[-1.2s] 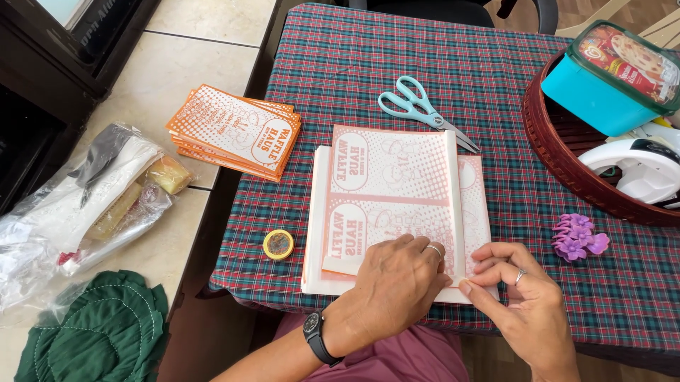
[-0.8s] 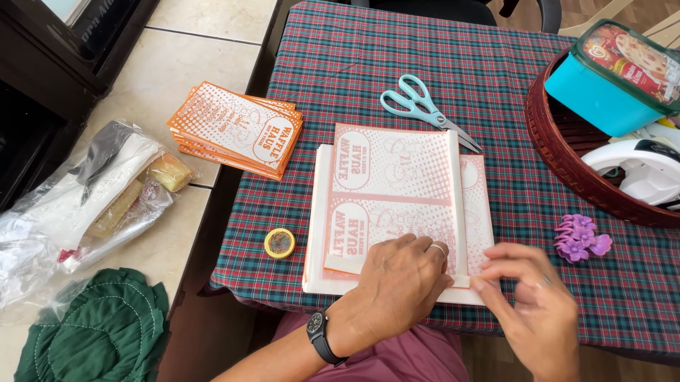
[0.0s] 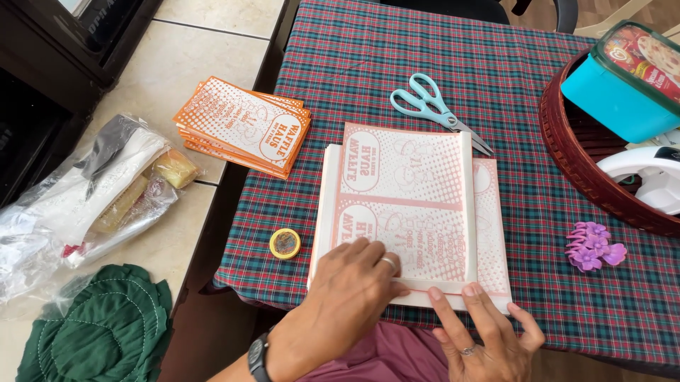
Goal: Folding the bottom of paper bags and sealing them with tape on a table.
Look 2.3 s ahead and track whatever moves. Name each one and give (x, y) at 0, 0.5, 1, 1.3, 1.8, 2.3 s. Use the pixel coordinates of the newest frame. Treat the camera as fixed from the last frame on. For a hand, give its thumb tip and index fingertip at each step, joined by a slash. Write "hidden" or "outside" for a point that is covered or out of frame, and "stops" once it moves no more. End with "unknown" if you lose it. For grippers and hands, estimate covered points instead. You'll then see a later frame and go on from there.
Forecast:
left hand: (407, 287)/(387, 276) (349, 277)/(336, 276) (350, 275)/(332, 288) (349, 274)/(332, 285) (348, 273)/(329, 283) (352, 310)/(360, 285)
right hand: (439, 329)/(435, 293) (430, 320)/(432, 290) (436, 307)/(434, 293) (452, 308)/(434, 290) (454, 322)/(428, 293) (444, 322)/(426, 296)

